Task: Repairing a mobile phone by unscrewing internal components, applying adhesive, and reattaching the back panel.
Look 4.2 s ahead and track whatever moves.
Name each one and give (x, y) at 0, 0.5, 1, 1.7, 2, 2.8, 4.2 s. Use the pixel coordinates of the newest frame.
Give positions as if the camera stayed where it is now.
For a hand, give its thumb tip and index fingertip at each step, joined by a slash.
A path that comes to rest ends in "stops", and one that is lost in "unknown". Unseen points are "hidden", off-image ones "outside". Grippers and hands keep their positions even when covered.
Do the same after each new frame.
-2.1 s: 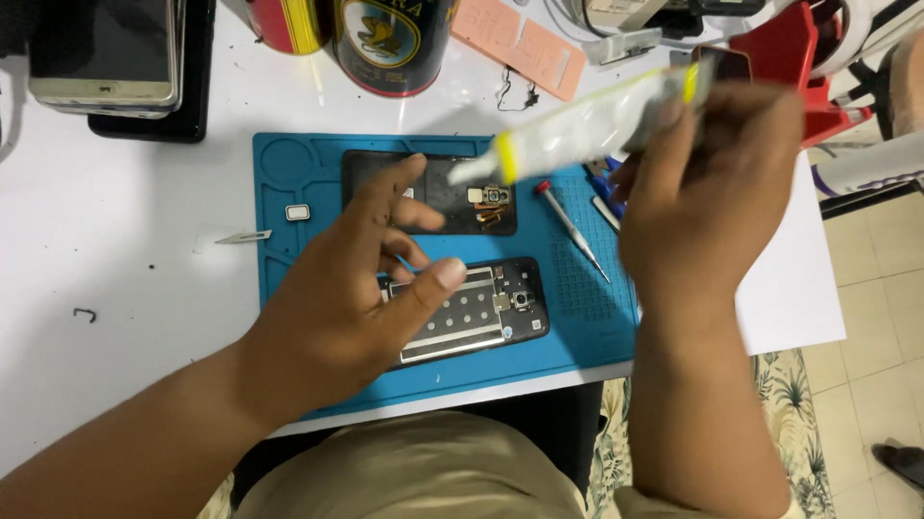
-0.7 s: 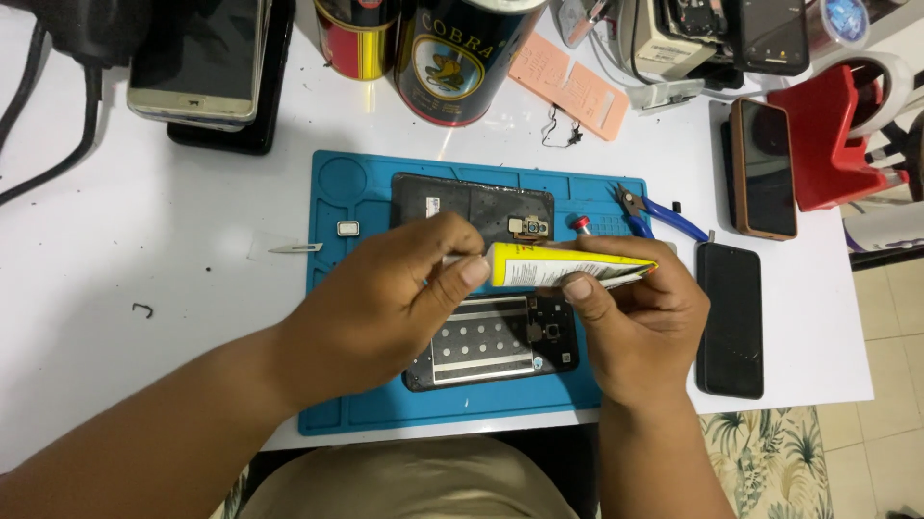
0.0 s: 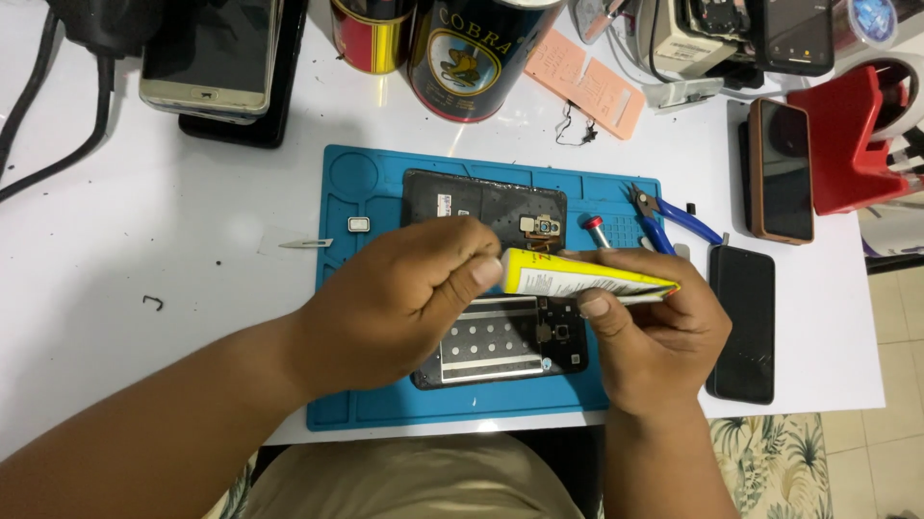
yellow and white glue tube: (583, 278) (583, 274) (580, 297) (588, 293) (582, 294) (598, 302) (592, 317)
small white glue cap: (470, 259) (469, 259) (475, 268) (482, 280) (485, 285) hidden hidden
left hand: (490, 266)/(489, 282) (495, 275)/(495, 264) (486, 250)/(418, 330) (489, 281)/(470, 321) (479, 260)/(417, 316) (500, 302)/(497, 290) (496, 325)/(454, 360)
right hand: (589, 296)/(607, 262) (590, 287)/(608, 254) (586, 318)/(607, 283) (600, 305)/(612, 275) (591, 313)/(610, 278) (609, 312)/(623, 282) (611, 327)/(621, 295)

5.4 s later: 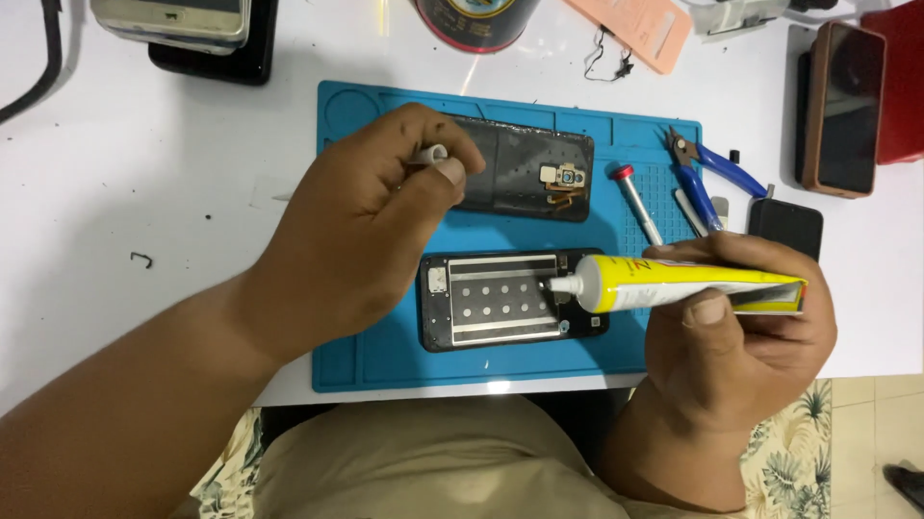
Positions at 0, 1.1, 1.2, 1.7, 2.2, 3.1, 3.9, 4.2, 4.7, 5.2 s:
yellow and white glue tube: (684, 284) (518, 291) (516, 289) (514, 304) (515, 329) (517, 357) (551, 363) (567, 365) (595, 364) (631, 361)
small white glue cap: (429, 154) (421, 183) (422, 183) (420, 184) (422, 185) (423, 189) (426, 191) (428, 194) (428, 196) (425, 201)
left hand: (450, 169)/(479, 183) (415, 201)/(438, 209) (417, 200)/(440, 208) (412, 202)/(436, 210) (415, 202)/(437, 210) (416, 206)/(436, 220) (418, 212)/(437, 225) (427, 212)/(442, 226) (434, 210)/(441, 233) (434, 214)/(444, 228)
right hand: (704, 299)/(726, 245) (525, 297)/(540, 275) (525, 296)/(538, 274) (523, 313)/(537, 288) (525, 337)/(536, 311) (525, 365)/(533, 341) (561, 374)/(568, 351) (578, 376)/(585, 354) (603, 374)/(612, 350) (640, 370)/(650, 352)

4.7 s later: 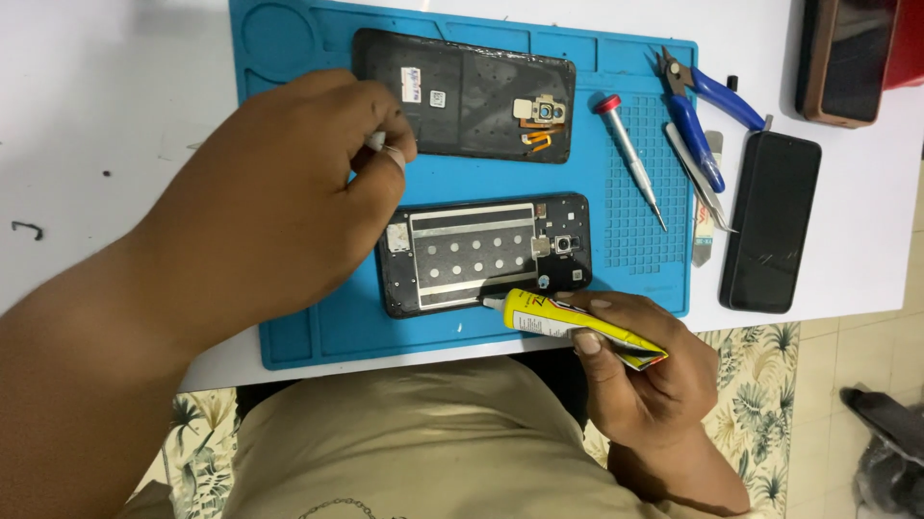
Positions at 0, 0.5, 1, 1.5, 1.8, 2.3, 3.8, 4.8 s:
yellow and white glue tube: (577, 326) (617, 320) (652, 324) (674, 324) (683, 323) (688, 317) (677, 249) (654, 232)
left hand: (384, 157)/(396, 184) (385, 162)/(401, 179) (374, 147)/(378, 147) (375, 148)/(383, 145) (375, 149)/(381, 151) (373, 148)/(379, 151) (375, 163)/(379, 160) (369, 167)/(374, 165)
right hand: (586, 336)/(597, 310) (626, 329)/(637, 309) (659, 332)/(670, 312) (684, 331)/(692, 312) (693, 330)/(703, 314) (700, 325)/(704, 303) (689, 255)/(702, 238) (662, 237)/(676, 221)

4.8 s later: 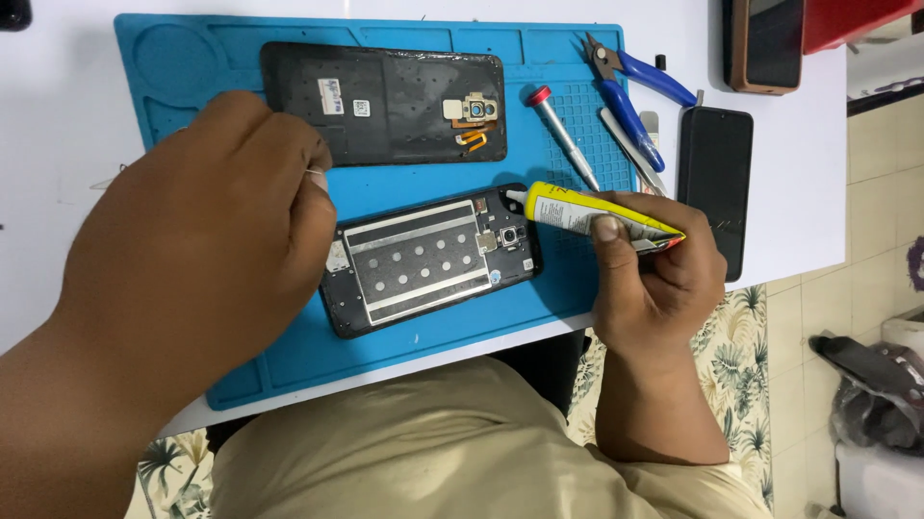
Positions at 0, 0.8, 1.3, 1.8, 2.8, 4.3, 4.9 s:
yellow and white glue tube: (598, 218) (543, 224) (498, 233) (434, 244) (565, 200) (552, 218) (549, 219)
left hand: (298, 184)/(304, 181) (292, 186)/(299, 185) (289, 185)/(300, 181) (278, 181)/(286, 180) (324, 177)/(353, 118) (359, 224)/(409, 183) (359, 220)/(412, 184)
right hand: (605, 222)/(618, 204) (550, 229)/(566, 207) (509, 237)/(522, 213) (448, 250)/(456, 222) (590, 215)/(601, 170) (570, 223)/(599, 181) (565, 225)/(595, 182)

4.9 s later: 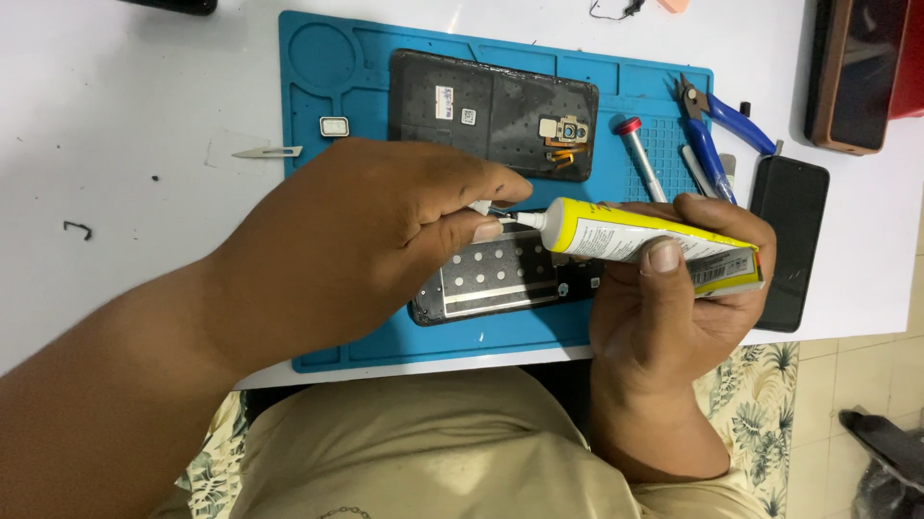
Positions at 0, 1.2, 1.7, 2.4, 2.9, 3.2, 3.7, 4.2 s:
yellow and white glue tube: (644, 241) (642, 240) (639, 244) (655, 235) (675, 239) (697, 251) (713, 249) (695, 241)
small white glue cap: (479, 206) (478, 206) (489, 210) (527, 224) (514, 218) (510, 224) (487, 218) (493, 218)
left hand: (475, 217)/(521, 191) (473, 220)/(519, 187) (505, 228)/(504, 160) (494, 230)/(539, 210) (533, 239)/(542, 210) (528, 230)/(503, 234) (512, 215)/(495, 237) (526, 229)/(509, 226)
right hand: (665, 248)/(693, 212) (662, 246)/(690, 211) (651, 259)/(680, 228) (659, 237)/(662, 205) (671, 240)/(669, 210) (678, 255)/(676, 219) (685, 256)/(670, 225) (676, 242)/(654, 215)

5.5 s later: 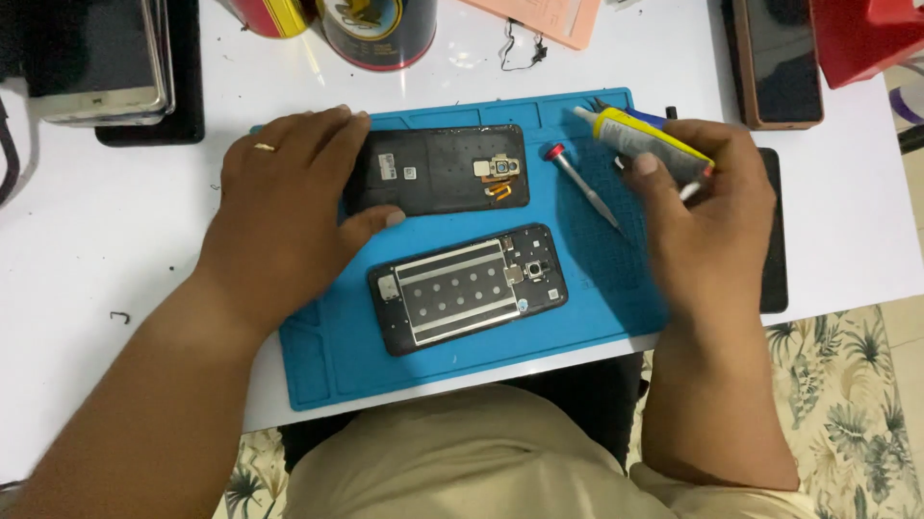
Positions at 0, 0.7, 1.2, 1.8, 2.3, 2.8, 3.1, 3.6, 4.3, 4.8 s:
yellow and white glue tube: (650, 147) (614, 150) (592, 123) stops
small white glue cap: (583, 114) (564, 112) stops
black phone back panel: (433, 170) (425, 224) (420, 250) (442, 262) (418, 245) (419, 240) (425, 245) (440, 242) (422, 247) (448, 242)
left hand: (392, 214)/(362, 122) (356, 186)/(377, 154) (347, 200)/(369, 168) (385, 228)/(407, 207) (350, 198)/(360, 173) (352, 194)/(356, 171) (360, 205)/(372, 184) (377, 212)/(385, 182) (355, 204)/(367, 177) (392, 222)/(404, 188)
right hand: (648, 163)/(670, 131) (584, 169)/(594, 116) (576, 193)/(530, 189) (583, 199)/(560, 189) (542, 169)/(532, 165) (595, 143)/(581, 142) (549, 169)/(548, 181) (573, 167)/(567, 165) (546, 175)/(550, 196) (578, 173)/(570, 173)

